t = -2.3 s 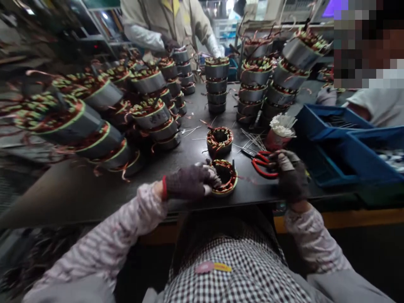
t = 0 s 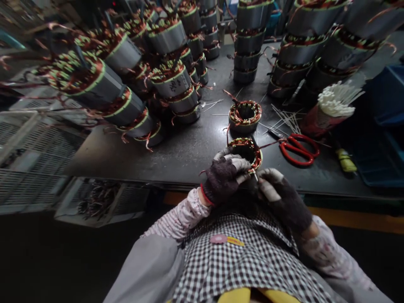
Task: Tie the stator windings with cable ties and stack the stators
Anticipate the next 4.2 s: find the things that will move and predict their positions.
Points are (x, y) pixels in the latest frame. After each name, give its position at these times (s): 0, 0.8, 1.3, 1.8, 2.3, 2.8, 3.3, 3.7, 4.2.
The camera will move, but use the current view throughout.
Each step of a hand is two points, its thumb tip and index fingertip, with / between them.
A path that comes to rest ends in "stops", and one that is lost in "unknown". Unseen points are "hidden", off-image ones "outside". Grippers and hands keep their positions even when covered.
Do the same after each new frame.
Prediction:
white cable tie: (255, 176) (266, 149) (259, 132) hidden hidden hidden hidden hidden hidden
white cable tie: hidden hidden hidden (322, 138) (266, 182) (258, 171) (254, 165) (257, 170) (255, 149)
left hand: (251, 172)/(252, 167) (233, 166)/(247, 169) (242, 173)/(248, 175) (254, 163)/(256, 161) (244, 159)/(251, 152) (252, 161)/(252, 162) (252, 166)/(255, 164) (251, 164)/(252, 162) (254, 166)/(251, 171)
right hand: (259, 175)/(257, 177) (250, 162)/(250, 141) (336, 118)/(344, 116) (351, 154)/(340, 158) (277, 215)/(280, 207) (263, 177)/(261, 176) (256, 167)/(250, 164) (264, 174)/(262, 176) (346, 118)/(332, 123)

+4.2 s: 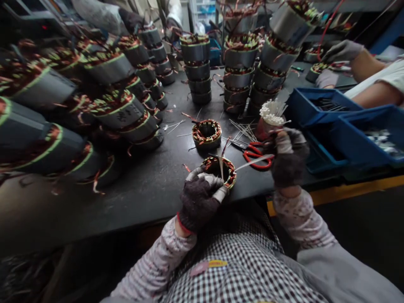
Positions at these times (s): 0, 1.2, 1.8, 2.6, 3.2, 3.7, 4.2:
copper-wound stator: (218, 174) (219, 165) (220, 164) (220, 166) stops
white cable tie: (254, 162) (236, 194) (228, 193) (232, 195) (225, 184) (223, 177) (226, 181)
left hand: (224, 183)/(223, 188) (217, 173)/(221, 166) (217, 176)/(216, 164) (217, 179)/(214, 165) (216, 174)/(219, 169) (221, 177)/(221, 175) (222, 177)/(222, 176)
right hand: (279, 130)/(273, 134) (250, 214)/(247, 210) (237, 212)/(231, 204) (239, 215)/(233, 204) (230, 194)/(224, 191) (223, 180)/(221, 178) (225, 182)/(225, 181)

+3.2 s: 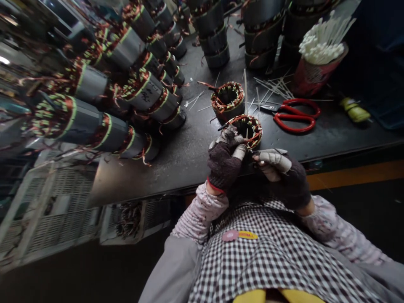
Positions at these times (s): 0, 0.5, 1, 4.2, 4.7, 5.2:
copper-wound stator: (244, 134) (239, 131) (239, 134) (242, 137) (240, 139) (228, 118)
red-handled scissors: (291, 114) (291, 114) (291, 114) hidden hidden (279, 122)
left hand: (240, 141)/(242, 136) (245, 143)/(245, 142) (246, 144)/(246, 142) (245, 153)/(232, 138) (244, 156)/(226, 131) (237, 129)/(233, 124)
right hand: (256, 160)/(249, 156) (248, 146)/(246, 144) (250, 147)/(249, 146) unknown

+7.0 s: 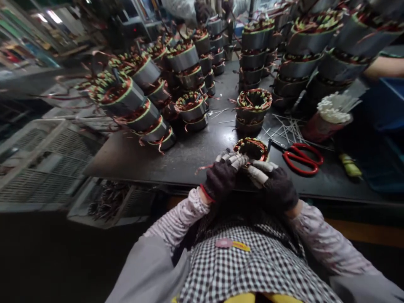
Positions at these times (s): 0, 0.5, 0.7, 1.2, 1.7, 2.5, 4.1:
white cable tie: hidden hidden hidden (357, 122) (316, 141) (260, 167) (273, 165)
left hand: (236, 170)/(247, 162) (251, 167)/(249, 166) (252, 169)/(252, 169) (254, 167)/(254, 162) (244, 165)/(246, 153) (258, 165)/(257, 165) (241, 169)/(251, 169)
right hand: (251, 173)/(247, 167) (337, 129)/(346, 126) (336, 121)/(335, 121) (369, 126)/(359, 120) unknown

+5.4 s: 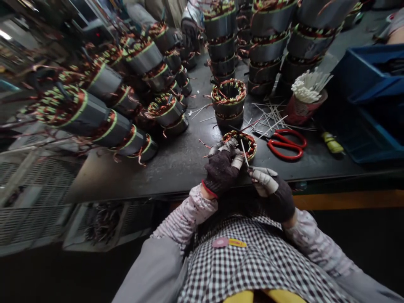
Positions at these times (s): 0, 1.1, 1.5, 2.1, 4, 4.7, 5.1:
white cable tie: (265, 133) (275, 130) (275, 129) (278, 131) hidden hidden hidden
left hand: (240, 154)/(240, 148) (244, 158)/(246, 157) (246, 159)/(247, 156) (243, 161)/(244, 159) (236, 156)/(235, 145) (235, 156)/(234, 145) (236, 156)/(236, 149)

